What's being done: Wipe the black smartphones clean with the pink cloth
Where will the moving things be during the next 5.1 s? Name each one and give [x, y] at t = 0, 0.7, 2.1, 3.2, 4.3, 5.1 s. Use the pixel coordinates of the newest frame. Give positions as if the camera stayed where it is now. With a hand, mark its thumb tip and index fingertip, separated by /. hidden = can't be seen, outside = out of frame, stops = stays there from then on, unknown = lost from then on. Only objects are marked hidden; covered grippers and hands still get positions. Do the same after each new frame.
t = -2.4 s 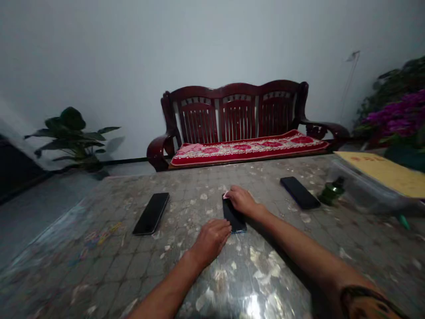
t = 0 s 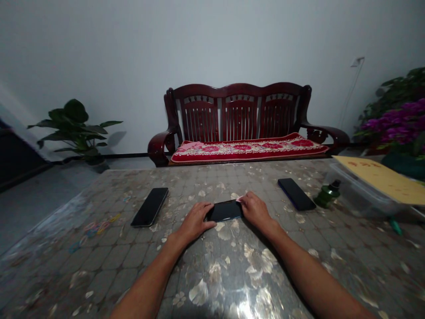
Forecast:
small pink cloth: [240, 198] [239, 197] [238, 207] [240, 211] [218, 213] [237, 198]
right hand: [243, 203]/[239, 202] [240, 202]/[236, 203] [243, 210]/[236, 211] [247, 215]/[241, 216] [221, 218]/[219, 219] [240, 201]/[238, 202]

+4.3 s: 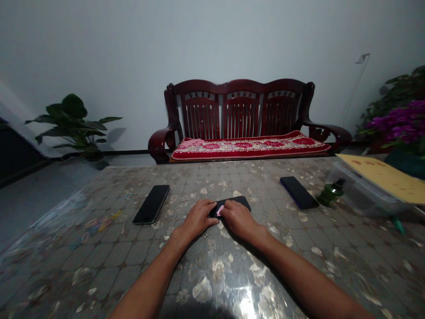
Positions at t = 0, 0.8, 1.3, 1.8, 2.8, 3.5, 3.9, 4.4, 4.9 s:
small pink cloth: [220, 211] [239, 196] [236, 194] [240, 195] [253, 201] [254, 197] [251, 187] [242, 190] [224, 198]
left hand: [217, 222]/[219, 206] [217, 222]/[218, 205] [217, 222]/[218, 205] [216, 221]/[217, 204] [216, 221]/[218, 206] [218, 214]/[219, 207] [218, 209]/[216, 206] stops
right hand: [223, 215]/[221, 217] [243, 199]/[240, 200] [239, 198]/[236, 200] [242, 198]/[239, 199] [246, 197]/[248, 202] [250, 194]/[251, 195] [250, 188]/[248, 188] [245, 194]/[239, 192] [227, 205]/[221, 202]

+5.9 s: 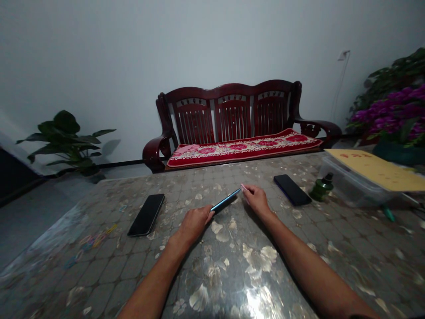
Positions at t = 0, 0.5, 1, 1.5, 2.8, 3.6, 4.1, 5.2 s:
smartphone with iridescent blue back: [223, 201] [225, 205] [216, 209] [216, 214] [219, 216] [206, 200] [208, 200] [210, 203]
small pink cloth: [244, 189] [243, 197] [224, 200] [220, 207] [224, 199] [228, 193] [225, 194] [223, 198]
left hand: [212, 213]/[212, 212] [213, 217]/[215, 214] [221, 215]/[222, 198] [224, 214]/[223, 201] [222, 222]/[222, 203] [197, 188]/[207, 183] [201, 195]/[211, 187] [204, 197]/[213, 189]
right hand: [241, 185]/[240, 188] [240, 189]/[238, 192] [231, 206]/[220, 202] [229, 214]/[217, 208] [234, 206]/[221, 201] [235, 199]/[225, 196] [232, 202]/[221, 195] [231, 206]/[218, 199]

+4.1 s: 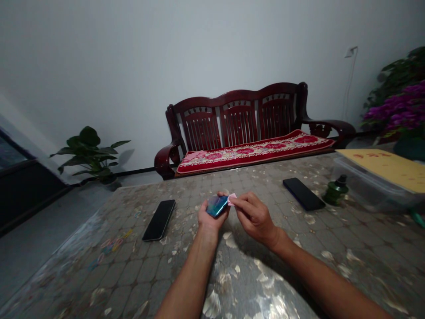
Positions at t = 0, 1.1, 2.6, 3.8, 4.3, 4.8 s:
smartphone with iridescent blue back: [216, 206] [218, 208] [213, 205] [226, 210] [234, 214] [235, 215]
small pink cloth: [232, 198] [231, 202] [231, 205] [239, 215] [240, 222] [239, 220]
left hand: [210, 200]/[219, 192] [212, 202]/[221, 194] [208, 196]/[214, 190] [220, 196]/[230, 200] [230, 199]/[230, 202] [228, 200]/[224, 196]
right hand: [240, 207]/[228, 200] [239, 211]/[226, 204] [239, 213]/[227, 208] [235, 216]/[240, 221] [238, 223]/[242, 228] [239, 222]/[241, 226]

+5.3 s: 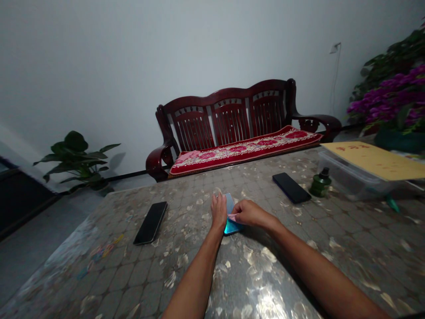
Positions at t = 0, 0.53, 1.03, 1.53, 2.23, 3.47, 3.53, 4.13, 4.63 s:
small pink cloth: [232, 217] [231, 217] [234, 214] [245, 212] [242, 208] [225, 197] [225, 197] [221, 208] [219, 212]
left hand: [224, 196]/[222, 192] [218, 197]/[221, 191] [217, 201]/[214, 193] [230, 236]/[223, 210] [228, 235]/[228, 217] [231, 236]/[233, 224] [231, 236]/[233, 224] [232, 234]/[234, 227] [232, 233]/[234, 229]
right hand: [232, 219]/[233, 221] [231, 218]/[232, 221] [229, 214]/[234, 217] [238, 206]/[240, 208] [238, 206]/[237, 207] [227, 202]/[226, 203] [226, 200]/[226, 202] [224, 214]/[221, 216] [222, 213]/[220, 216]

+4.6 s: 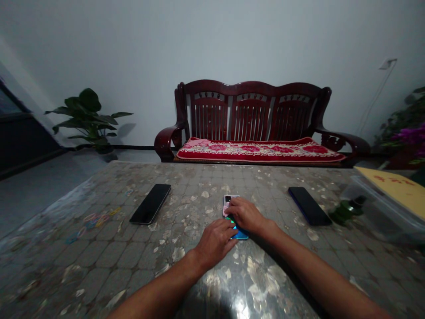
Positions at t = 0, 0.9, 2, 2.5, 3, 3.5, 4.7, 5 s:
smartphone with iridescent blue back: [234, 218] [236, 217] [231, 215] [229, 214] [227, 214] stops
small pink cloth: [226, 211] [232, 207] [240, 206] [243, 203] [239, 200] [238, 201] [234, 202] [232, 203]
left hand: [237, 239]/[240, 235] [237, 237]/[238, 234] [214, 215]/[228, 198] [220, 224]/[216, 208] [220, 226]/[220, 208] [221, 227]/[219, 207] [221, 227]/[219, 213] [221, 226]/[220, 214]
right hand: [229, 213]/[225, 215] [235, 209]/[231, 212] [244, 210]/[240, 211] [246, 209]/[242, 210] [243, 207]/[240, 209] [241, 205]/[239, 207] [236, 205]/[235, 207] [234, 205]/[233, 208]

